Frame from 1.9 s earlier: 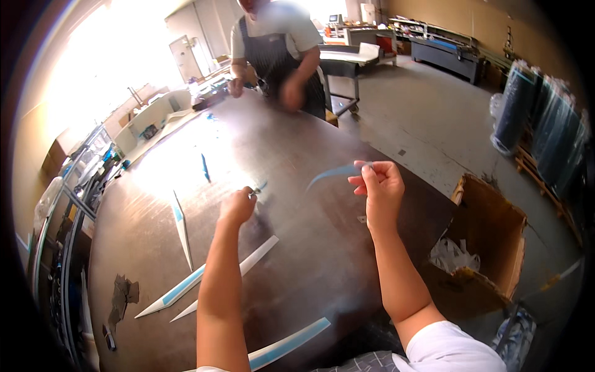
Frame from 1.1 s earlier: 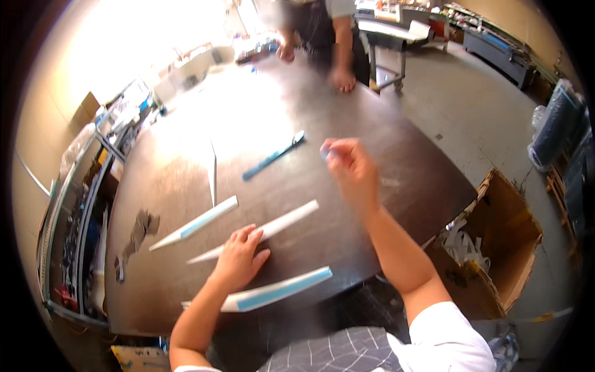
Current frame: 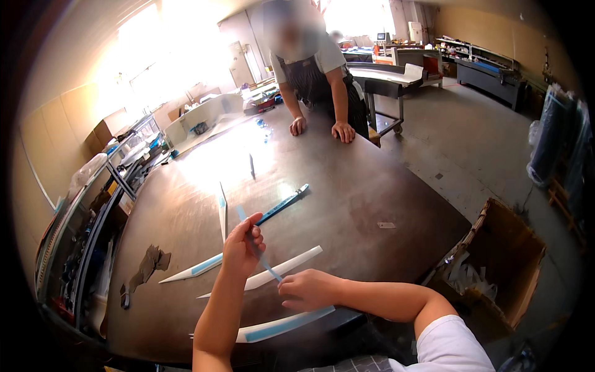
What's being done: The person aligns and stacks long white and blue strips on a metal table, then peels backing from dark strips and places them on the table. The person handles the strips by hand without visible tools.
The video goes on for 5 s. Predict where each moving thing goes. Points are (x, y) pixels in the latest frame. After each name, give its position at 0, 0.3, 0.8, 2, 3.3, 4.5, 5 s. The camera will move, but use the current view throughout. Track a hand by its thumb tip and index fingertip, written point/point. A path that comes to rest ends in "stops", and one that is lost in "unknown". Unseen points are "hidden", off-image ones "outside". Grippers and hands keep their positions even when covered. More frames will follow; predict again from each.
translucent blue film strip: (259, 253) (263, 247) (285, 261) (299, 279) (291, 284) (293, 284) (298, 282)
left hand: (246, 220)/(259, 216) (267, 224)/(285, 229) (299, 246)/(305, 256) (307, 265)/(303, 272) (305, 266)/(302, 273) (257, 289)/(251, 298) (258, 290)/(252, 298)
right hand: (287, 303)/(286, 295) (295, 254)/(295, 247) (303, 236)/(302, 235) (341, 242)/(347, 243) (340, 254)/(341, 253) (337, 263)/(327, 263) (338, 263)/(328, 262)

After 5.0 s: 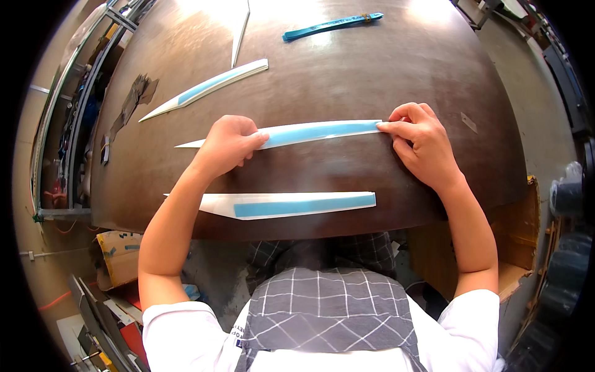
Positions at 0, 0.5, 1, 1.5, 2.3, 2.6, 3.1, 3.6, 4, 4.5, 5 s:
translucent blue film strip: (321, 131) (324, 131) (325, 127) (334, 124) (335, 128) (330, 127) (325, 123) stops
white tapered strip: (284, 136) (284, 136) (284, 136) (284, 136) (284, 136) (284, 136) (284, 136) (284, 136) (284, 136) (268, 128) (281, 129)
left hand: (267, 135)/(256, 146) (270, 135)/(259, 145) (284, 160)/(288, 128) (299, 171)/(296, 134) (296, 175)/(292, 134) (287, 175)/(274, 136) (292, 173)/(276, 134) (278, 180)/(262, 144) (252, 181)/(238, 151) (229, 174)/(222, 150) (232, 145)/(236, 129)
right hand: (397, 135)/(383, 127) (398, 135)/(384, 127) (396, 133)/(383, 128) (297, 187)/(312, 134) (345, 178)/(373, 127) (344, 175)/(375, 128) (326, 90)/(357, 58) (289, 95)/(324, 54) (253, 112)/(284, 69) (305, 109)/(315, 80) (370, 136)/(373, 127)

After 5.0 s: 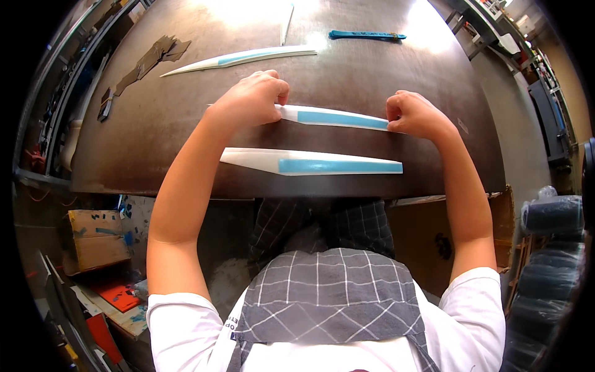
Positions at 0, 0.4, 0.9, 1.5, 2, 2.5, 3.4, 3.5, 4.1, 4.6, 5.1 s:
translucent blue film strip: (341, 119) (340, 121) (340, 123) (332, 133) (327, 170) (326, 169) hidden hidden hidden hidden hidden
white tapered strip: (302, 114) (301, 117) (301, 118) (291, 130) (290, 168) (288, 166) (254, 100) (244, 82) (256, 99) (258, 118) (248, 133)
left hand: (273, 111)/(278, 99) (272, 114)/(278, 102) (273, 117)/(280, 103) (263, 129)/(267, 123) (255, 167)/(268, 145) (252, 167)/(263, 150) (214, 110)/(221, 92) (206, 90)/(214, 73) (209, 80)/(221, 63) (214, 98)/(220, 87) (194, 114)/(210, 104)
right hand: (393, 125)/(395, 118) (394, 126)/(394, 120) (392, 130)/(391, 120) (393, 135)/(388, 128) (383, 169)/(379, 153) (383, 170)/(378, 162) (332, 93)/(322, 83) (319, 73)/(309, 64) (311, 70)/(304, 57) (313, 95)/(311, 85) (292, 121)/(296, 111)

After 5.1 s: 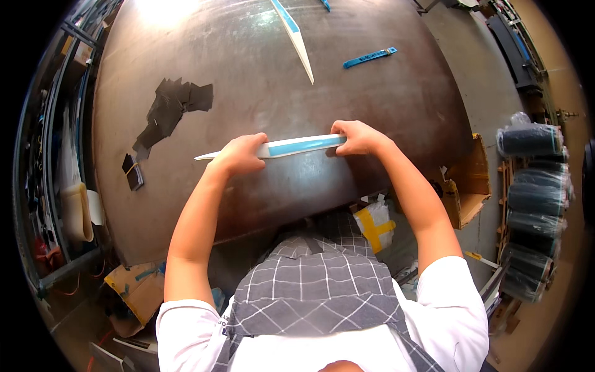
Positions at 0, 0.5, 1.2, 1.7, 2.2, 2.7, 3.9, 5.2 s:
white tapered strip: (279, 148) (261, 177) (263, 271) (266, 330) (250, 340) (212, 346) (207, 140) (153, 86)
left hand: (257, 158)/(264, 144) (246, 190)/(249, 177) (268, 288)/(263, 284) (277, 339)/(272, 337) (260, 347)/(256, 346) (220, 355)/(213, 351) (188, 153)/(192, 138) (136, 104)/(137, 92)
right hand: (340, 149)/(336, 138) (321, 161)/(317, 154) (259, 224)/(251, 226) (239, 302)/(235, 303) (221, 317)/(218, 317) (193, 316)/(191, 315) (272, 126)/(267, 122) (358, 57)/(375, 55)

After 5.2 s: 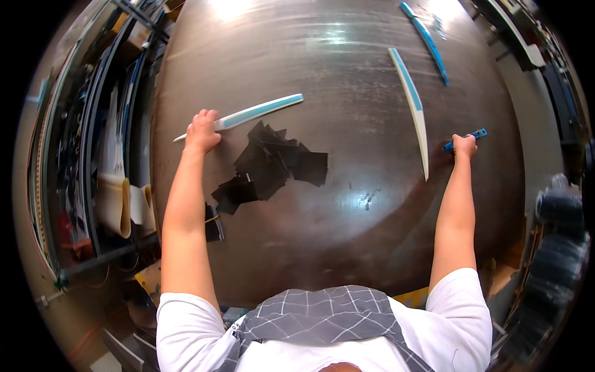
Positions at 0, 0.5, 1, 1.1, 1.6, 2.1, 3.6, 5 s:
bundle of blue strips: (467, 139) (457, 108) stops
stack of long gray and white strips: hidden hidden hidden hidden outside outside outside (427, 259)
left hand: (212, 134)/(214, 119) (208, 252)/(201, 248) (248, 319)/(243, 317) (251, 335)/(247, 334) (274, 369)/(272, 368) outside outside (372, 277)/(371, 234)
right hand: (453, 134)/(467, 134) (366, 158)/(380, 138) (303, 208)/(309, 185) (280, 244)/(277, 225) (251, 335)/(244, 332) (229, 358)/(227, 356) outside (367, 250)/(362, 244)

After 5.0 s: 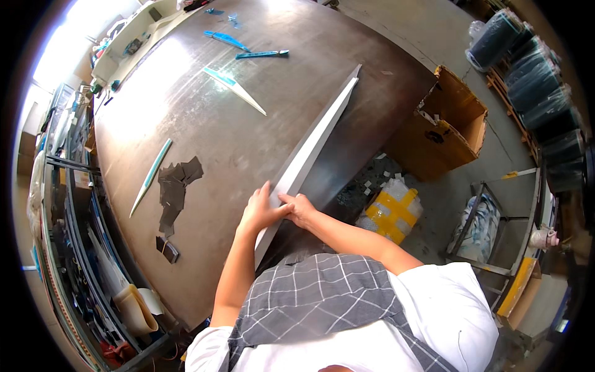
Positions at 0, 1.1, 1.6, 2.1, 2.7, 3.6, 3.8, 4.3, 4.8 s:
stack of long gray and white strips: (307, 156) (289, 158) (285, 161) (293, 152) (293, 136) (316, 39) (293, 18) (313, 35) (313, 35)
stack of long gray and white strips: hidden hidden hidden (328, 185) (328, 185) (328, 185) (328, 185) (314, 204) (282, 189)
left hand: (290, 208)/(265, 179) (255, 224)/(241, 194) (257, 231)/(242, 201) (278, 219)/(256, 193) (258, 191)/(247, 188) (311, 61)/(311, 43) (287, 155)/(279, 141) (279, 257)/(256, 223) (246, 240)/(236, 212)
right hand: (277, 194)/(276, 194) (326, 135)/(315, 130) (331, 136)/(315, 129) (343, 136)/(325, 119) (323, 115)/(317, 105) (358, 82)/(367, 76) (324, 49)/(332, 44) (344, 143)/(317, 124) (335, 139)/(320, 126)

